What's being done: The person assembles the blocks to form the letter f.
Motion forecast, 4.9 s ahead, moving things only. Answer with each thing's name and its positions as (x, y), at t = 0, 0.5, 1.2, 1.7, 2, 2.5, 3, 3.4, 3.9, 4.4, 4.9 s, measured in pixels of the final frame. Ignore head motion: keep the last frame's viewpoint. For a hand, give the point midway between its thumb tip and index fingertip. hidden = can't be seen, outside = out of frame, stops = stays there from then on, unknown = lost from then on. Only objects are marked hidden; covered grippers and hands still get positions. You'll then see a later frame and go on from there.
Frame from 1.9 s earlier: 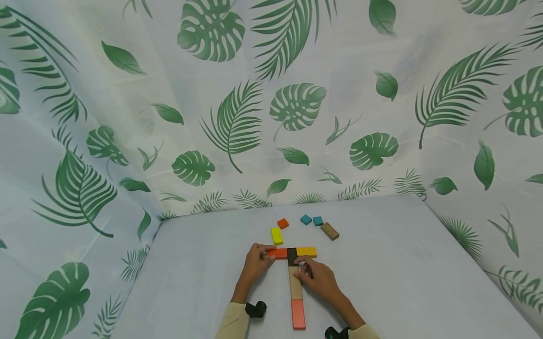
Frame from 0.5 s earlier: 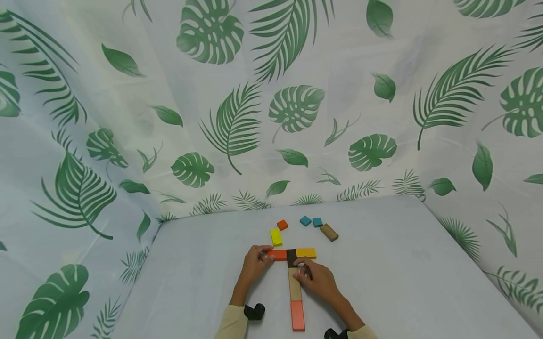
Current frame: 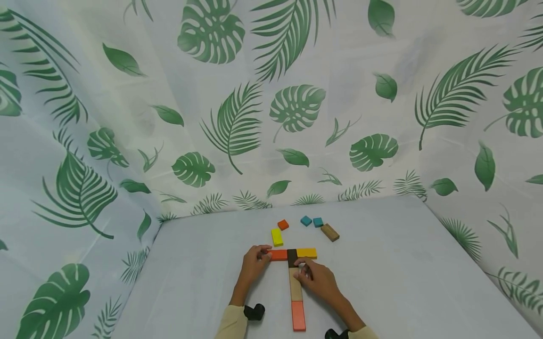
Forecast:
light brown wooden rectangular block: (330, 233) (330, 233) (330, 233) (330, 233) (327, 232) (322, 234) (305, 233) (300, 235) (296, 236) stops
left hand: (280, 251) (280, 251) (285, 255) (299, 279) (302, 282) stops
right hand: (304, 268) (303, 269) (304, 266) (339, 233) (339, 231) (331, 236) (314, 234) (309, 236) (306, 235) (303, 234) (301, 235)

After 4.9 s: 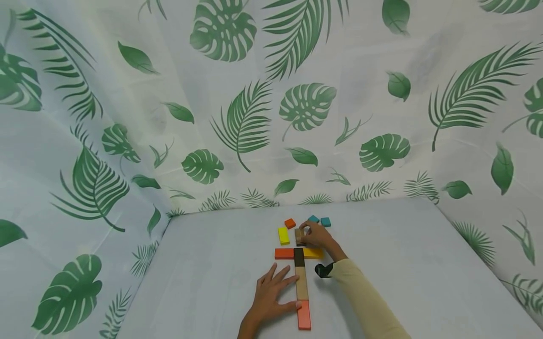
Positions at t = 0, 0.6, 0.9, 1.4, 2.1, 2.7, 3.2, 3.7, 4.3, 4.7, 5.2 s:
small orange square block: (290, 223) (290, 223) (290, 223) (290, 223) (290, 223) (290, 223) (288, 226) (316, 219) (336, 224) stops
right hand: (308, 234) (307, 236) (306, 237) (306, 238) (306, 237) (305, 227) (298, 228) (325, 221) (315, 223) (287, 235) (290, 230)

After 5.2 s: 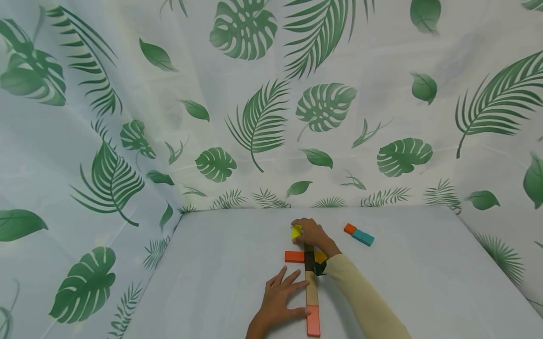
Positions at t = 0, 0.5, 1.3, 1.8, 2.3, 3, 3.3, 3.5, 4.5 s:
bright yellow rectangular block: (296, 232) (306, 225) (312, 227) stops
right hand: (302, 233) (311, 226) (320, 226) stops

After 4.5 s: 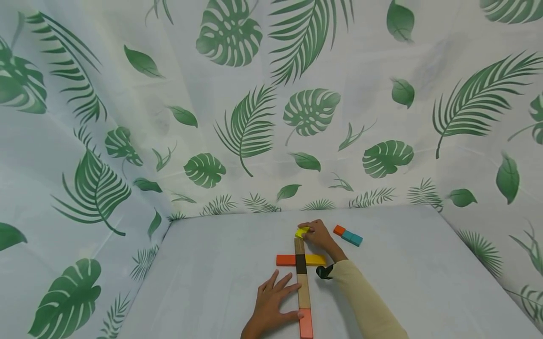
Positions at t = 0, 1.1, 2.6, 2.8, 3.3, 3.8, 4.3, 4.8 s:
small orange square block: (339, 230) (339, 230) (339, 230) (339, 230) (339, 230) (330, 228) (321, 227) (318, 225)
right hand: (310, 231) (310, 231) (311, 231) (311, 232) (323, 223) (348, 230) (327, 227) (329, 224)

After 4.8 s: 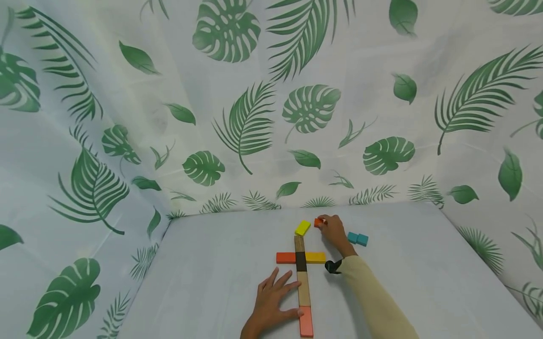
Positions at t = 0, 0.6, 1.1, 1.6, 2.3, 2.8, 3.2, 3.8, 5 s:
small teal square block: (353, 237) (353, 237) (353, 237) (353, 237) (353, 237) (353, 237) (347, 234) (338, 230) (334, 228)
right hand: (329, 222) (327, 221) (325, 220) (325, 220) (325, 219) (327, 217) (341, 229) (345, 234) (341, 229)

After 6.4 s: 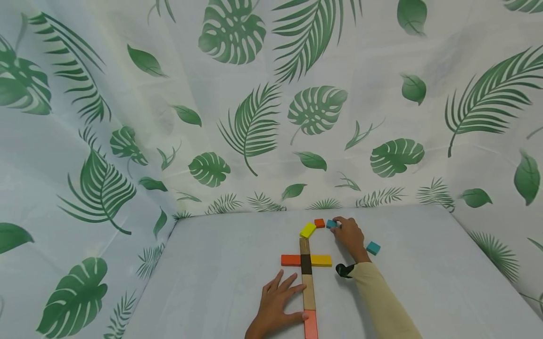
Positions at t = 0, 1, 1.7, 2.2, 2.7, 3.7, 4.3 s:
small teal square block: (373, 248) (373, 248) (373, 248) (369, 244) (364, 241) (349, 232) (341, 229)
right hand: (341, 225) (341, 224) (341, 224) (362, 229) (373, 242) (360, 234) (351, 232)

